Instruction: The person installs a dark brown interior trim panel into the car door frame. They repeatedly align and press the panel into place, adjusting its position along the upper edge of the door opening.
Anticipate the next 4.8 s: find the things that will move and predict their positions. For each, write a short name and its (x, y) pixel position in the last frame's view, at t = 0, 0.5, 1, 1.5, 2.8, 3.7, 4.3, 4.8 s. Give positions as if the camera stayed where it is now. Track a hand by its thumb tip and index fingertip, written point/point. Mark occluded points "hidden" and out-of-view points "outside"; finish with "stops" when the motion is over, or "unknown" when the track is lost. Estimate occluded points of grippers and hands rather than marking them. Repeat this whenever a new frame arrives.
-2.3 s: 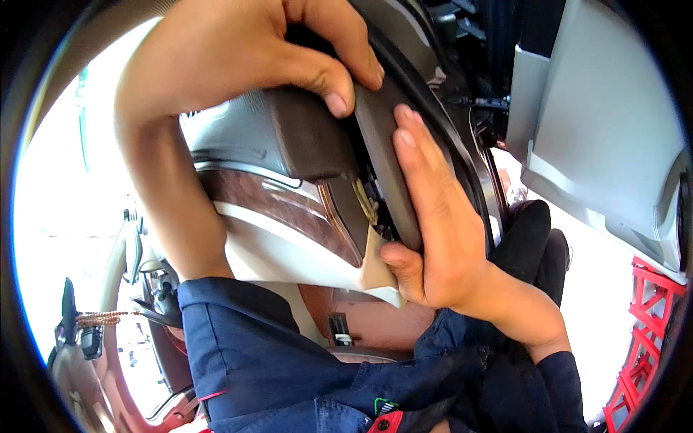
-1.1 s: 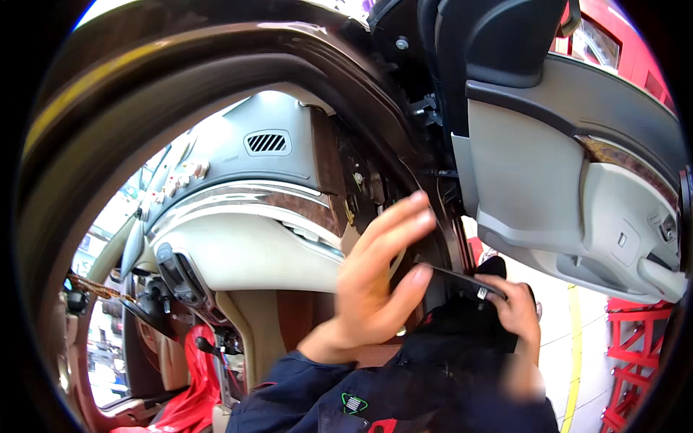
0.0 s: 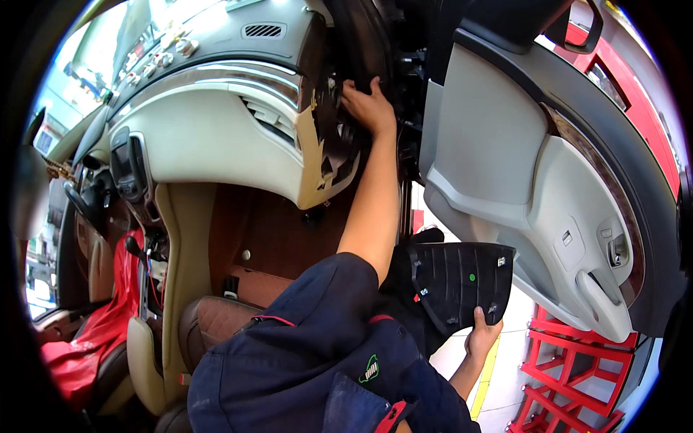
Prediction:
dark brown trim panel: (460, 284) (461, 284) (463, 292) (406, 237) (358, 95) (359, 87) (360, 80) (343, 81)
black rubber door seal: (374, 92) (363, 91) (375, 100) (380, 95) (368, 71) (372, 66) stops
left hand: (376, 80)/(350, 80) (364, 83)/(352, 87) (382, 102)/(364, 98) (394, 111)/(381, 110) (312, 16)/(336, 19) outside outside outside
right hand: (475, 309)/(487, 296) (476, 304)/(484, 294) (472, 313)/(482, 300) (421, 276)/(420, 242) (383, 162)/(373, 97) (373, 147)/(369, 84) (369, 143)/(366, 79) (356, 153)/(356, 85)

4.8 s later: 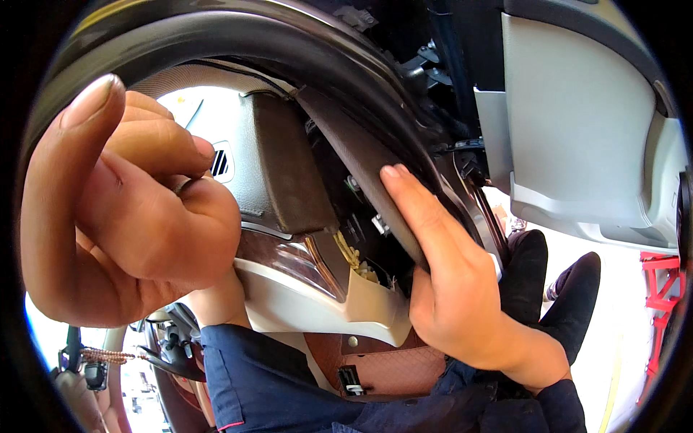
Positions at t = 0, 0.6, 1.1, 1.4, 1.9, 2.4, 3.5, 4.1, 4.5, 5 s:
dark brown trim panel: (366, 168) (385, 160) (357, 165) (362, 159) (359, 159) (371, 166) (367, 182) (355, 164) (367, 218) (367, 205)
left hand: (77, 170)/(85, 84) (245, 62)/(267, 12) (254, 73)/(266, 21) (259, 70)/(270, 12) (257, 62)/(262, 16) (279, 72)/(305, 30) (239, 102)/(272, 100) (253, 92)/(273, 86) (322, 125)/(360, 112) (343, 124)/(331, 126)
right hand: (441, 258)/(393, 171) (437, 243)/(398, 152) (419, 258)/(371, 171) (436, 246)/(379, 161) (431, 246)/(382, 160) (431, 263)/(392, 177) (450, 280)/(397, 188) (398, 259)/(356, 185) (389, 257)/(359, 184) (408, 257)/(366, 182)

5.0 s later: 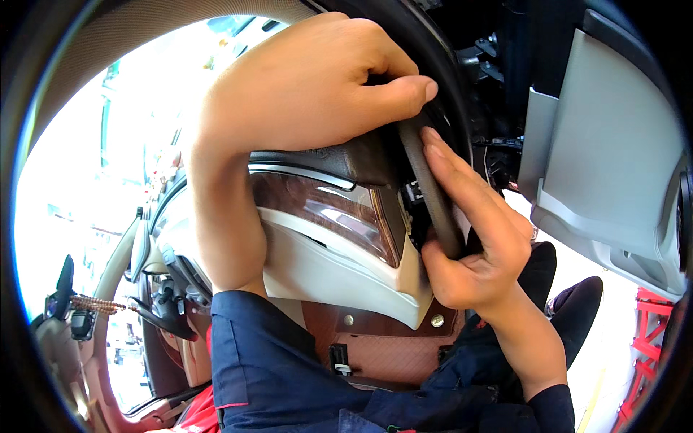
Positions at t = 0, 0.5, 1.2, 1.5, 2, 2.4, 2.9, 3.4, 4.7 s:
dark brown trim panel: (422, 173) (430, 178) (440, 186) (411, 195) (430, 190) (418, 189) (426, 184) (423, 180) (455, 132)
left hand: (417, 87)/(394, 90) (478, 57)/(399, 79) (422, 60)/(402, 57) (367, 78)/(379, 70) (395, 156)/(387, 87) (360, 150)/(381, 98) (356, 122)/(397, 106) (348, 139)/(389, 109) outside/(358, 28)
right hand: (450, 235)/(430, 149) (426, 271)/(456, 190) (447, 270)/(470, 210) (439, 272)/(463, 217) (441, 259)/(466, 205) (433, 256)/(459, 207) (440, 254)/(460, 206) (434, 264)/(460, 208) (475, 242)/(470, 165)

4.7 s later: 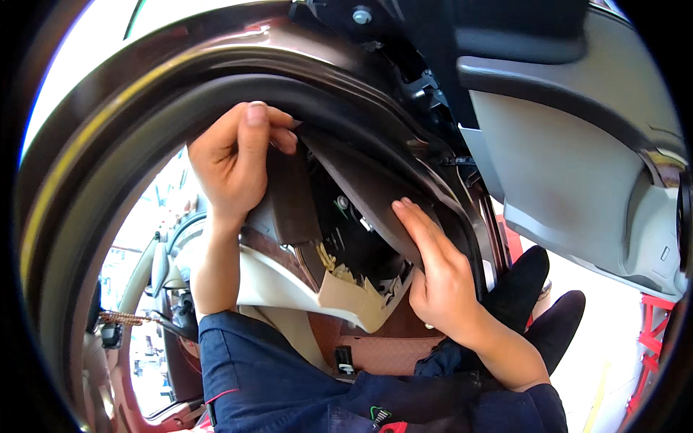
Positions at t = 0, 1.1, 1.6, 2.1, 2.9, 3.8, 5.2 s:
dark brown trim panel: (368, 189) (337, 216) (364, 241) (343, 266) (358, 266) (382, 213) (382, 220)
black rubber door seal: (412, 168) (412, 168) (412, 168) (412, 168) (412, 168) (412, 168) (419, 180)
left hand: (255, 107)/(284, 120) (327, 74)/(330, 97) (380, 136)/(349, 155) (341, 204)/(328, 203) (346, 219)/(348, 205) (358, 220)/(331, 221) (365, 212)/(341, 215)
right hand: (416, 264)/(395, 207) (345, 295)/(370, 219) (583, 210)/(527, 254) (415, 179)/(389, 244) (600, 235)/(579, 208) (443, 216)/(425, 224) (426, 193)/(410, 205)

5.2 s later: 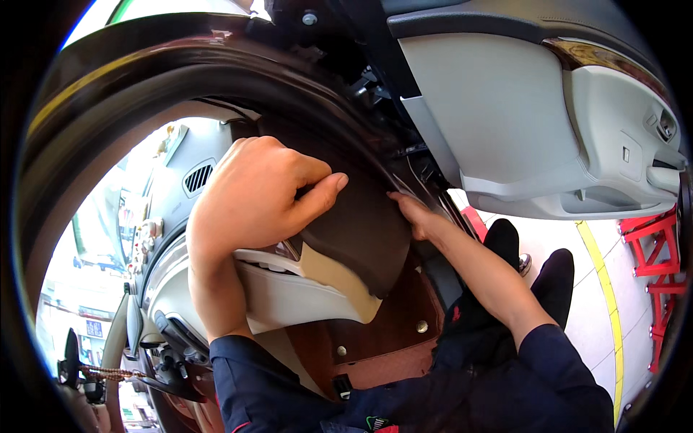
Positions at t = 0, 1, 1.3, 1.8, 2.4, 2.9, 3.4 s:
black rubber door seal: (379, 173) (396, 180) (397, 184) (385, 174) (389, 173) (376, 163) (387, 172)
left hand: (337, 179)/(313, 194) (326, 173)/(308, 190) (333, 172)/(306, 186) (312, 179)/(322, 175) (315, 171)/(307, 187) (313, 171)/(304, 187) (307, 164)/(297, 186)
right hand: (388, 193)/(375, 210) (397, 203)/(390, 210) (405, 187)/(408, 198) (385, 187)/(394, 176) (395, 187)/(389, 170) (363, 175)/(380, 158) (383, 186)/(393, 178)

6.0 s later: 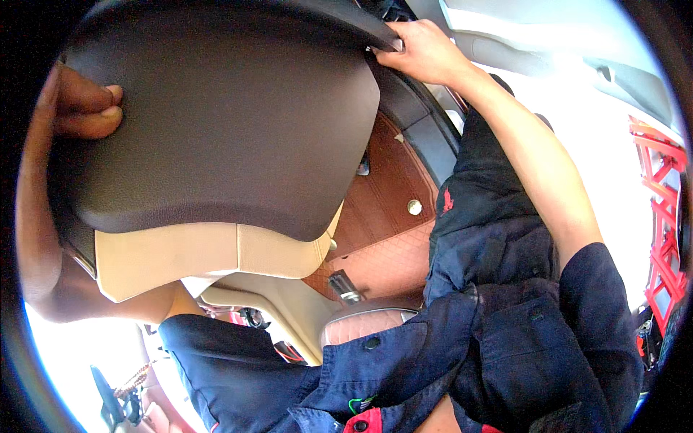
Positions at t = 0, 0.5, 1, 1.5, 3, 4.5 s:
dark brown trim panel: (222, 130) (229, 114) (241, 110) (251, 105) (136, 6) (297, 88)
right hand: (376, 57)/(379, 37) (437, 60)/(429, 50) (369, 19)/(364, 58) (353, 206)/(320, 121) unknown

